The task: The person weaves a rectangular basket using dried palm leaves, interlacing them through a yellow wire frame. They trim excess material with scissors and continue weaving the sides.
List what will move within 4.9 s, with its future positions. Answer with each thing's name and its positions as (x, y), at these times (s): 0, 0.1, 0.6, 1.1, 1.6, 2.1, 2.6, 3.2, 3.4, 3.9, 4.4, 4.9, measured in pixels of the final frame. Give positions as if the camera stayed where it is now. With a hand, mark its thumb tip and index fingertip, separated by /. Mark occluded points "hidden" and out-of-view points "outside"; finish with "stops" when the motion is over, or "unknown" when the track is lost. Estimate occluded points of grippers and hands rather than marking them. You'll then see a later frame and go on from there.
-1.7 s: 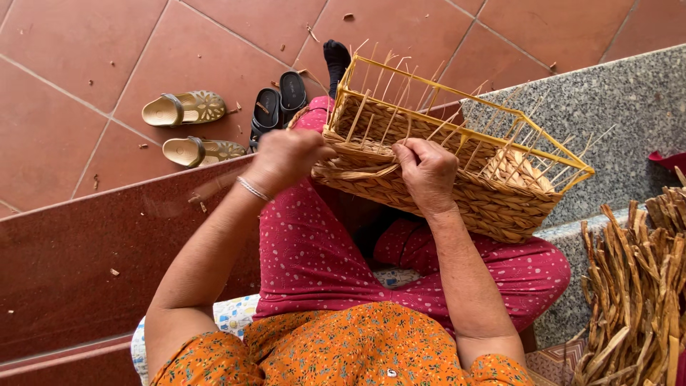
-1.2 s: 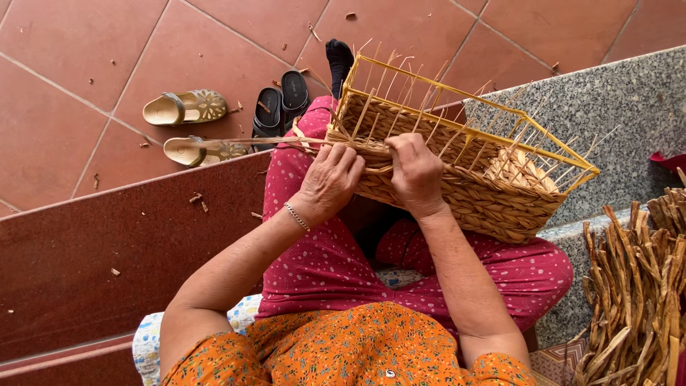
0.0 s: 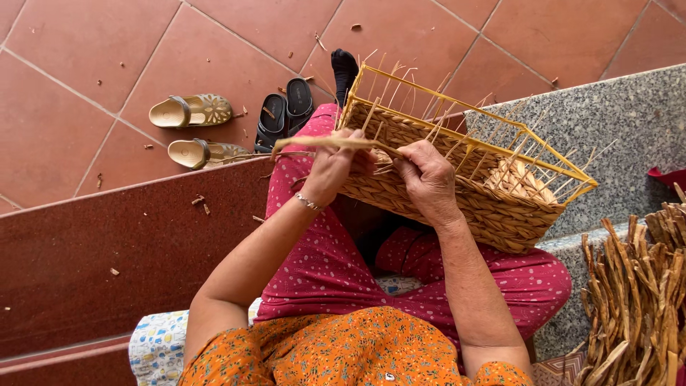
left hand: (360, 135)/(369, 148) (350, 139)/(363, 146) (339, 147)/(328, 132) (388, 143)/(386, 136) (381, 185)/(384, 165) (374, 150)/(377, 139) (385, 164)/(405, 136) (391, 167)/(389, 154) (373, 173)/(365, 177) (329, 149)/(317, 136) (352, 172)/(351, 165) (361, 177)/(371, 165)
right hand: (395, 160)/(395, 151) (393, 164)/(394, 150) (393, 162)/(397, 156) (396, 165)/(393, 157) (383, 163)/(383, 155) (386, 164)/(385, 159) (394, 163)/(397, 162) (393, 159)/(398, 159) (393, 161)/(392, 161) (388, 148)/(395, 147) (381, 156)/(379, 146) (385, 156)/(386, 154)

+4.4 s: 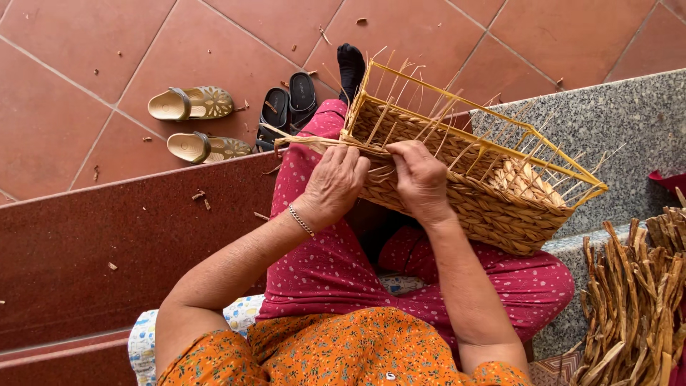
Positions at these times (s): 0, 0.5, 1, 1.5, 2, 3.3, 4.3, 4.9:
woven basket with yellow wire frame: (464, 164) (466, 167) (467, 166) (468, 164) (472, 167) (456, 174) (496, 164) (496, 164)
dried palm leaf strand: hidden hidden hidden hidden hidden hidden (556, 280) (408, 259)
left hand: (359, 170)/(359, 163) (369, 176)/(380, 164) (385, 141)/(380, 137) (373, 153)/(372, 132) (355, 151)/(356, 140) (342, 160)/(341, 157) (423, 219)/(437, 205) (318, 179)/(342, 178)
right hand: (389, 155)/(388, 144) (393, 155)/(394, 152) (397, 156)/(396, 149) (388, 155)/(386, 147) (394, 150)/(394, 150) (570, 243)/(577, 237) (552, 273)/(553, 270) (369, 226)/(370, 223)

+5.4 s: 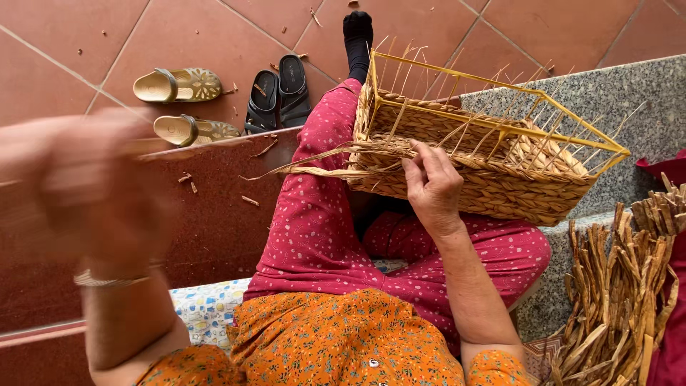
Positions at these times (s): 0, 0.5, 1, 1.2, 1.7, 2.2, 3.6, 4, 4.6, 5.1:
dried palm leaf strand: (268, 148) (341, 155) (336, 153) (329, 145) (320, 155) (323, 115) (302, 199) (309, 197) (316, 183) (288, 107)
right hand: (407, 161)/(413, 144) (402, 175)/(405, 170) (407, 145)/(420, 127) (403, 142)/(400, 133) (391, 162)/(394, 155) (402, 161)/(400, 151) (388, 166)/(387, 158) (394, 150)/(397, 157) (389, 147)/(382, 137) (377, 155)/(380, 147)

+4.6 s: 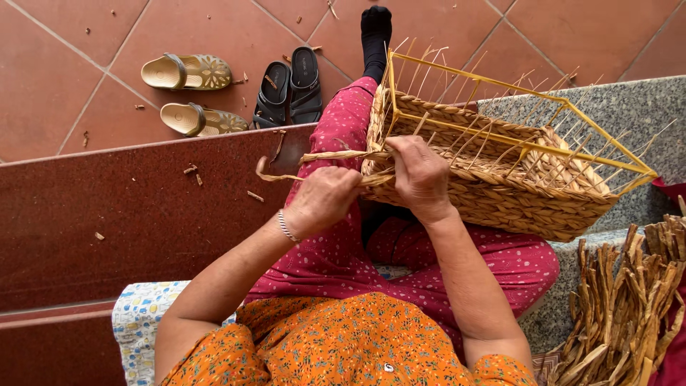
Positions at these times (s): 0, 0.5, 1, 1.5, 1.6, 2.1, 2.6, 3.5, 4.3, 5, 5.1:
woven basket with yellow wire frame: (498, 152) (487, 151) (482, 152) (481, 157) (481, 154) (481, 152) (481, 151) (476, 150) stops
dried palm leaf strand: (322, 179) (300, 100) (336, 107) (346, 102) (349, 98) (314, 126) (348, 127) (307, 138) (301, 135) (300, 129) (300, 126)
left hand: (363, 187)/(354, 180) (361, 139)/(363, 134) (375, 157)/(377, 148) (381, 145)/(388, 132) (381, 144)/(390, 126) (369, 134)/(368, 119) (354, 136)/(360, 126) (244, 120)/(273, 124) (364, 172)/(353, 173) (364, 166)/(376, 154) (366, 167)/(381, 155)
right hand: (397, 147)/(391, 137) (385, 154)/(389, 146) (389, 162)/(389, 149) (394, 144)/(398, 142) (393, 145)/(392, 141) (388, 155)/(388, 144) (381, 154)/(384, 140) (378, 146)/(384, 142) stops

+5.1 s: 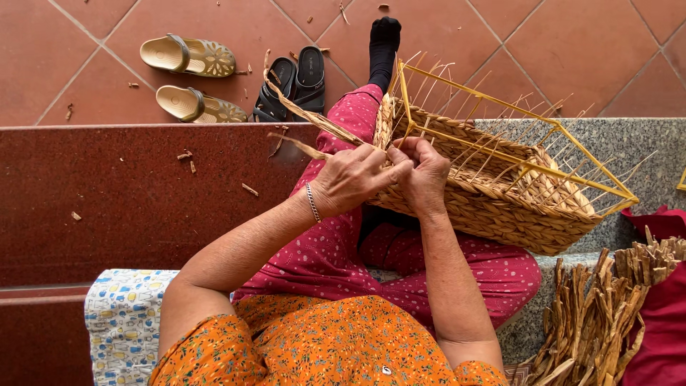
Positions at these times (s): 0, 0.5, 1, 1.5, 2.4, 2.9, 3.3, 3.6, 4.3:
woven basket with yellow wire frame: (489, 164) (490, 164) (487, 164) (505, 172) (505, 207) (513, 217) (523, 222) (500, 211) (529, 220)
dried palm leaf strand: (319, 120) (324, 123) (312, 120) (370, 117) hidden hidden hidden hidden hidden
left hand: (381, 170)/(399, 160) (378, 182)/(388, 173) (382, 146)/(371, 145) (350, 146)/(349, 138) (413, 218)/(418, 169) (372, 281)/(394, 256) (488, 292)/(505, 286) (524, 261)/(511, 257) (569, 279)/(602, 262)
right hand: (393, 150)/(396, 145) (391, 151)/(397, 145) (389, 160)/(392, 150) (429, 149)/(431, 144) (553, 281)/(572, 269) (544, 282)/(560, 277) (544, 279)/(549, 277) (550, 281)/(556, 273) (555, 285)/(560, 278)

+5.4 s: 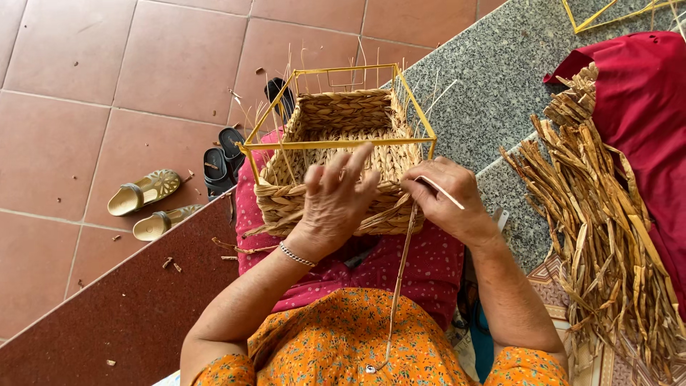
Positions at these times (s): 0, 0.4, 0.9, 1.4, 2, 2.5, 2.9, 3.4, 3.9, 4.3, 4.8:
woven basket with yellow wire frame: (341, 153) (345, 148) (349, 156) (353, 155) (362, 154) (355, 158) (355, 158) (355, 158) (355, 158) (346, 154) (335, 148)
dried palm leaf strand: hidden hidden hidden hidden hidden (513, 226) (490, 247) (450, 253) (251, 247) (254, 190) (304, 190)
left hand: (363, 188)/(372, 169) (356, 195)/(366, 184) (362, 196)/(372, 187) (365, 197)/(371, 189) (367, 199)/(376, 190) (457, 257)/(487, 249) (459, 243)/(477, 231) (455, 232)/(464, 222) (103, 187)/(117, 196) (172, 197)/(171, 189) (394, 186)/(394, 178)
right hand: (403, 192)/(407, 182) (414, 176)/(422, 155) (521, 195)/(525, 185) (548, 214)/(548, 214) (532, 228)/(534, 227) (514, 236)/(512, 228) (488, 247)/(486, 235) (451, 251)/(452, 242) (451, 231)/(443, 225) (418, 179)/(424, 168) (411, 194)/(417, 188)

